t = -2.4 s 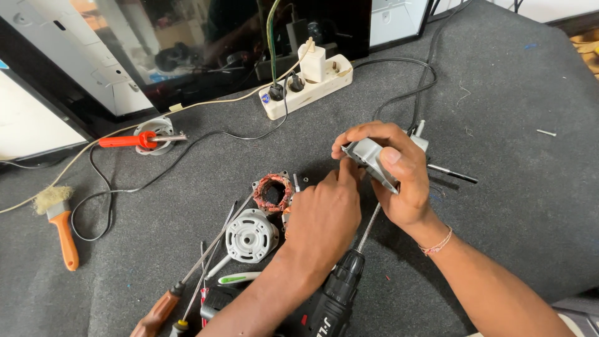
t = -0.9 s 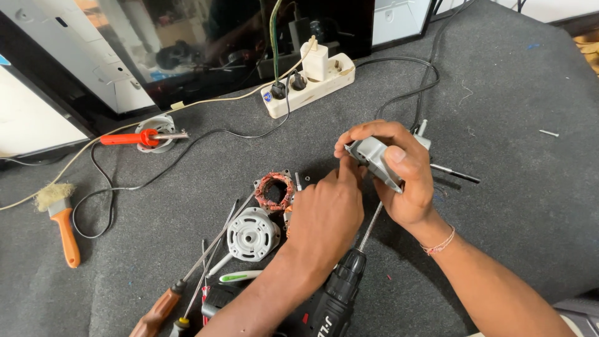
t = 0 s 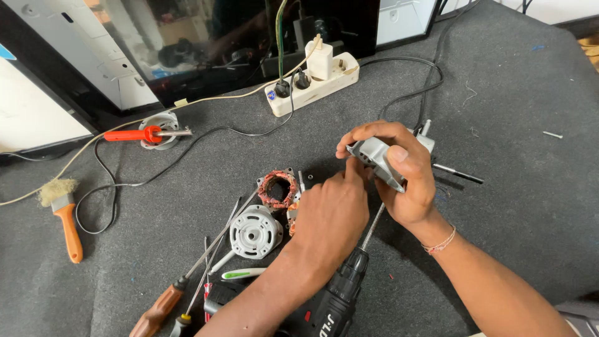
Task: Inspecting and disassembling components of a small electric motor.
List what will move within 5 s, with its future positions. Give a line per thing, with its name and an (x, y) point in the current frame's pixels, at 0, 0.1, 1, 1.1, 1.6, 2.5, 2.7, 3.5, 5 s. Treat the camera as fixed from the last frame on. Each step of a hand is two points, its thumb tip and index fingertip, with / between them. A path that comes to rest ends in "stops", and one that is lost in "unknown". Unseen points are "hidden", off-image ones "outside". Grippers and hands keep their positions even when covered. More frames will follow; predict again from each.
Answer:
silver motor end cover: (377, 162) (378, 162) (383, 160) (381, 160) (373, 169) (372, 158) (341, 163) (368, 142) (367, 149)
left hand: (355, 192)/(349, 161) (349, 190)/(343, 157) (366, 166)/(344, 170) (368, 164)/(344, 169) (371, 168)/(349, 170) (353, 165)/(337, 167) (350, 170)/(332, 159) (330, 162)/(327, 155) (345, 168)/(336, 147)
right hand: (392, 155)/(354, 141) (393, 156)/(354, 138) (409, 146)/(364, 128) (408, 148)/(363, 130) (396, 160)/(356, 137) (393, 144)/(355, 121) (350, 177)/(345, 121) (395, 133)/(353, 100) (390, 158)/(347, 114)

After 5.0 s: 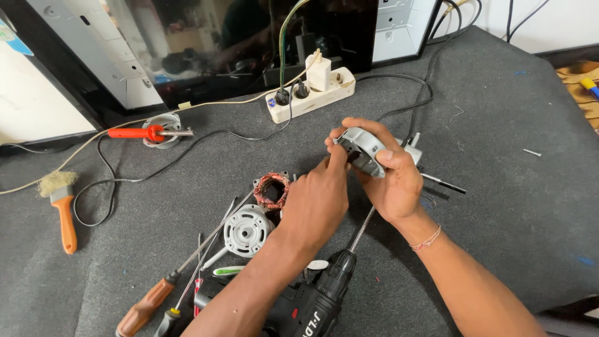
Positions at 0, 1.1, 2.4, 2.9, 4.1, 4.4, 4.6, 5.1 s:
right hand: (382, 159)/(345, 119) (388, 164)/(347, 121) (394, 167)/(351, 123) stops

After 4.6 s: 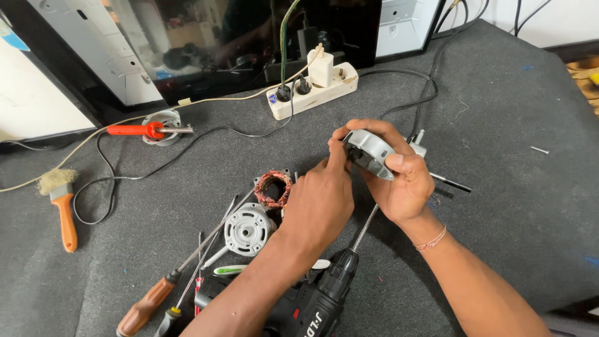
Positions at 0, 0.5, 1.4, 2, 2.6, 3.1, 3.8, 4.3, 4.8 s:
left hand: (343, 176)/(339, 150) (345, 176)/(342, 155) (347, 175)/(339, 155) (348, 173)/(340, 156) (348, 175)/(342, 160) (347, 175)/(344, 164) (351, 173)/(342, 160) (350, 174)/(345, 159) (352, 174)/(350, 167)

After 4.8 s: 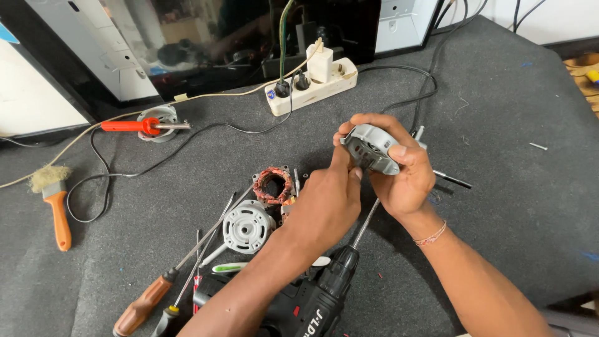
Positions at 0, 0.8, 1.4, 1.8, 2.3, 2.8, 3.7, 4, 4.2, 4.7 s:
left hand: (354, 170)/(352, 162) (353, 170)/(342, 149) (354, 171)/(348, 163) (352, 172)/(347, 170) (351, 172)/(346, 169) (350, 170)/(346, 161) stops
right hand: (398, 153)/(354, 115) (398, 157)/(355, 116) (403, 155)/(360, 113) (404, 154)/(366, 111) stops

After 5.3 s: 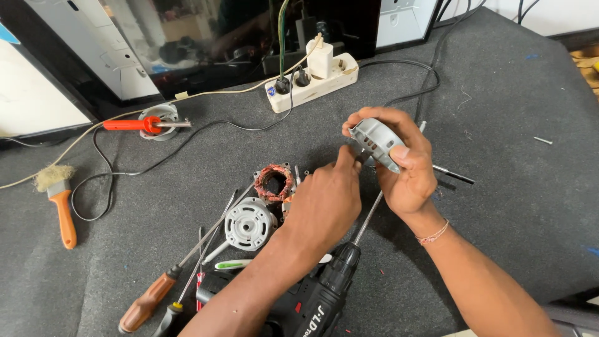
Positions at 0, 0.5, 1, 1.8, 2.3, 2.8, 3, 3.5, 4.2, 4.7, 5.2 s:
silver motor end cover: (377, 144) (375, 146) (374, 146) (375, 148) (387, 140) (370, 154) (368, 155) (394, 128) (397, 132) (388, 140) (370, 143)
flat metal scraper blade: (360, 156) (360, 158) (358, 156) (363, 159) (344, 151) (331, 142) (330, 143) (343, 140) (357, 147) (347, 145) (346, 154)
left hand: (351, 170)/(347, 164) (353, 171)/(347, 163) (353, 172)/(346, 158) (352, 171)/(347, 159) (369, 160)/(348, 165) (362, 158)/(336, 155) (358, 160)/(336, 157) (354, 148)/(346, 148) (358, 158)/(345, 178) (354, 154)/(345, 176) (363, 167)/(339, 162)
right hand: (397, 156)/(365, 113) (393, 158)/(361, 116) (388, 161)/(357, 120) (390, 161)/(357, 120) (414, 152)/(371, 106) (406, 169)/(365, 125) (403, 171)/(362, 127) (431, 127)/(381, 87) (435, 126)/(385, 93) (425, 141)/(376, 101) (405, 148)/(358, 105)

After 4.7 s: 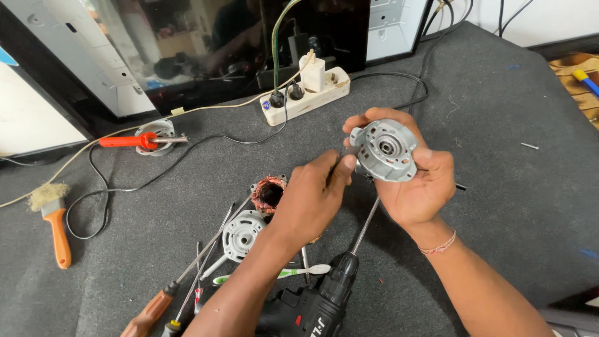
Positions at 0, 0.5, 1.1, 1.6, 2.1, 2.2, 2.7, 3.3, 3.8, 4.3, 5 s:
silver motor end cover: (385, 150) (367, 153) (379, 144) (375, 153) (371, 158) stops
flat metal scraper blade: (344, 155) (343, 164) (359, 162) (355, 163) stops
left hand: (352, 164)/(344, 186) (361, 176)/(337, 172) (354, 172)/(342, 176) (354, 179)/(344, 175) (354, 179)/(342, 162) (354, 180)/(342, 161) (353, 181)/(342, 162) (353, 180)/(338, 162) (354, 180)/(339, 163) (354, 181)/(343, 173) (352, 179)/(342, 173)
right hand: (422, 150)/(372, 112) (402, 157)/(355, 117) (422, 113)/(363, 113) (382, 152)/(356, 119) (370, 162)/(348, 134) (368, 163)/(347, 137) (373, 159)/(354, 139) (371, 162)/(350, 142) (374, 162)/(350, 142) stops

